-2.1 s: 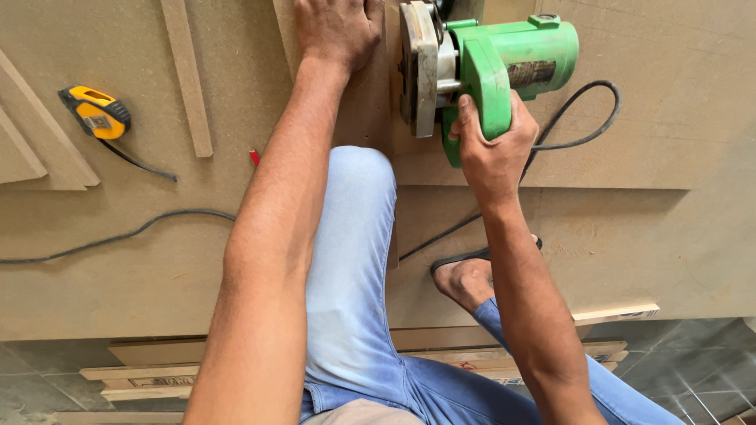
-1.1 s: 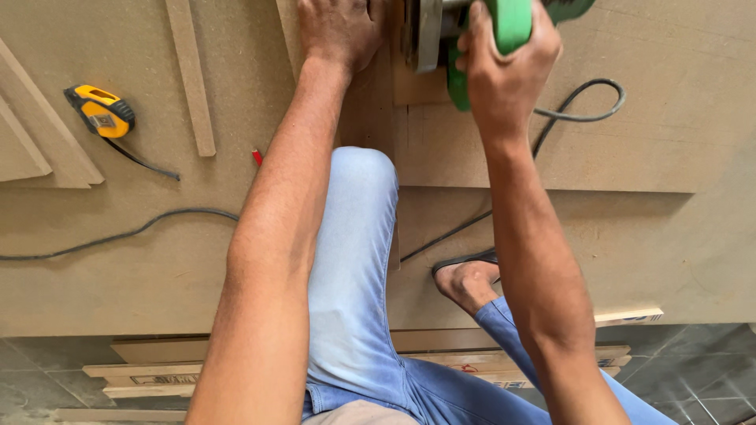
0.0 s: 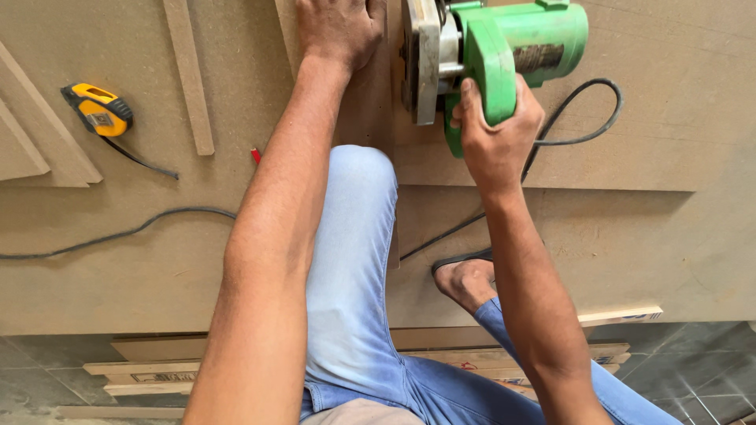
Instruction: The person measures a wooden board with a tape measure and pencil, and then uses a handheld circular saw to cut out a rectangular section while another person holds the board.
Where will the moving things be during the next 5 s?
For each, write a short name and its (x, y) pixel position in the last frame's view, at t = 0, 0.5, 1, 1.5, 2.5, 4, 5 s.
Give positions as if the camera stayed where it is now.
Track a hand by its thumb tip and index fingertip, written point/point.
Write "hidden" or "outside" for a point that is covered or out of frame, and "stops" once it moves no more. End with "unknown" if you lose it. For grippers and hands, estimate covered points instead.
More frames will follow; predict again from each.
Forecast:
green circular saw with wooden base: (484, 59) (467, 101) (468, 43) outside outside (657, 101) (679, 113)
right hand: (465, 79)/(471, 83) (452, 132)/(461, 133) (459, 54)/(467, 61) outside outside (687, 178)/(675, 155) (726, 253)/(689, 217)

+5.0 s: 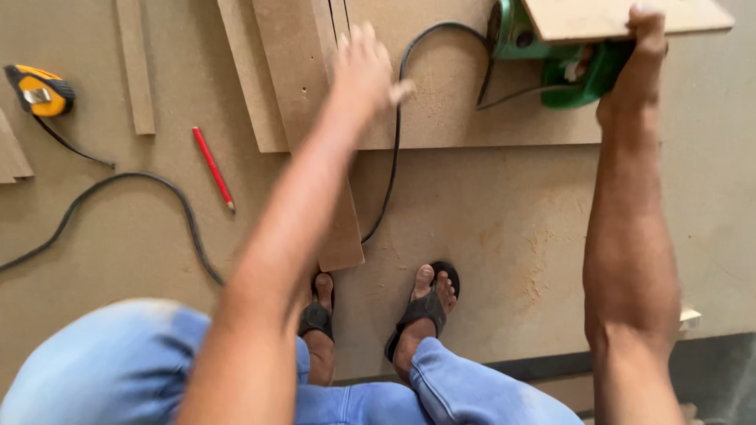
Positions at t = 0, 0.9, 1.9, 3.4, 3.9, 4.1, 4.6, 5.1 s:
green circular saw with wooden base: (585, 41) (698, 257) (665, 248) stops
long brown guide plank: (301, 71) (301, 71) (289, 81) (735, 10) outside stops
large MDF board with saw cuts: (455, 53) (455, 53) (455, 53) (455, 53) outside outside outside outside
MDF support plank: hidden hidden hidden (328, 179) (328, 179) (328, 179) (328, 179) (349, 172)
left hand: (412, 85)/(376, 37) (424, 208)/(453, 200) (309, 165)/(298, 170) (246, 96)/(227, 76) (239, 72)/(235, 98) (245, 79)/(238, 105) (254, 64)/(250, 96) (230, 52)/(233, 95)
right hand: (641, 17)/(602, 25) outside/(726, 279) (357, 194)/(362, 182) (710, 48)/(689, 103) unknown

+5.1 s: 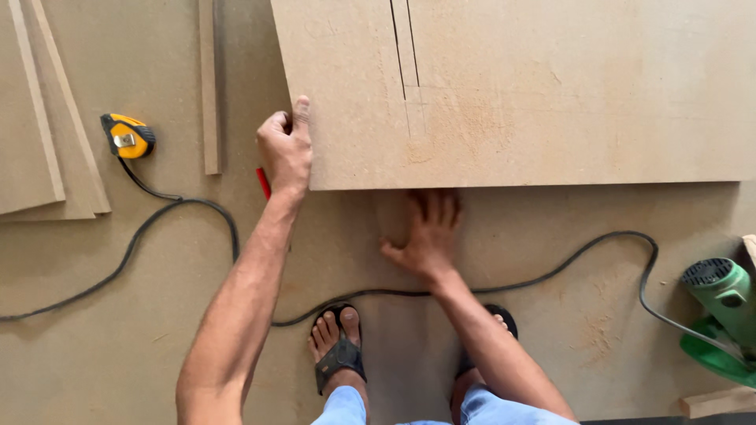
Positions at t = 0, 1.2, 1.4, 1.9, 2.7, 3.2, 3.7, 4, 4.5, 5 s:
long brown guide plank: outside outside outside outside outside outside outside outside outside (545, 15)
large MDF board with saw cuts: (520, 53) (545, 6) (550, 10) (538, 35) outside stops
MDF support plank: (404, 215) (457, 211) (457, 212) (451, 207) (479, 201) stops
left hand: (305, 99)/(302, 139) (274, 87)/(273, 128) (273, 86)/(273, 127) (271, 86)/(269, 124) (242, 122)/(188, 104) (260, 163)/(243, 160) (402, 70)/(388, 45) (419, 85)/(425, 34) (477, 117)/(485, 79) (441, 145)/(438, 114)
right hand: (385, 241)/(413, 191) (425, 255)/(467, 204) (424, 258)/(464, 207) (419, 241)/(460, 190) (484, 217)/(498, 197) outside outside outside (546, 235)/(596, 212) (489, 264)/(541, 226)

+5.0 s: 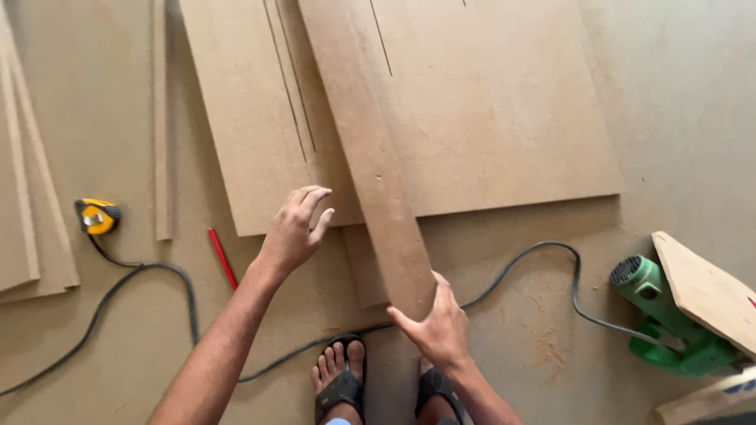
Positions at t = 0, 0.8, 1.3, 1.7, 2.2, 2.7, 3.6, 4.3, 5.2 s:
long brown guide plank: (360, 118) (341, 128) (342, 140) (339, 142) (342, 146) (341, 149) (339, 156) (341, 182) (341, 188)
left hand: (331, 211)/(326, 190) (337, 183)/(319, 161) (342, 176)/(328, 156) (343, 169)/(330, 150) (348, 171)/(333, 151) (346, 172)/(333, 157) stops
right hand: (394, 305)/(437, 267) (391, 300)/(401, 266) (400, 295)/(412, 271) (400, 301)/(404, 283) (401, 264)/(403, 244) (399, 258)/(401, 240) (399, 257)/(403, 233) (400, 261)/(401, 244) (403, 256)/(403, 241)

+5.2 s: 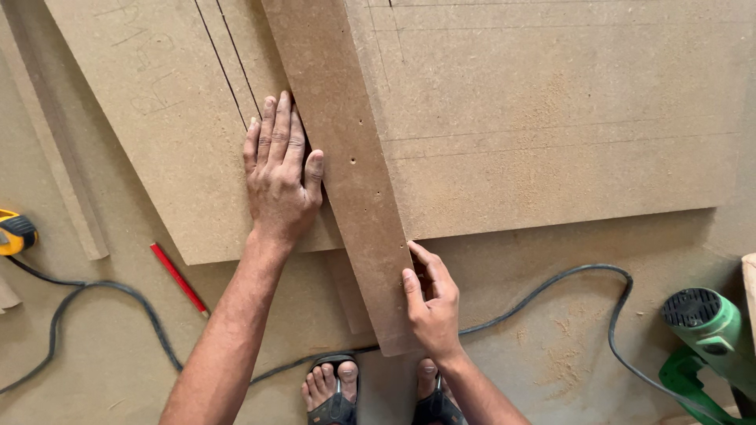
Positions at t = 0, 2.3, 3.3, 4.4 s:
long brown guide plank: (337, 100) (366, 149) stops
black power cord: (496, 320) (453, 340) (443, 256) (513, 244)
left hand: (319, 149)/(296, 110) (358, 53)/(346, 26) (359, 71)/(333, 5) (344, 24)/outside
right hand: (406, 271)/(408, 245) (461, 353)/(446, 334) (428, 106)/(409, 61) (584, 261)/(567, 257)

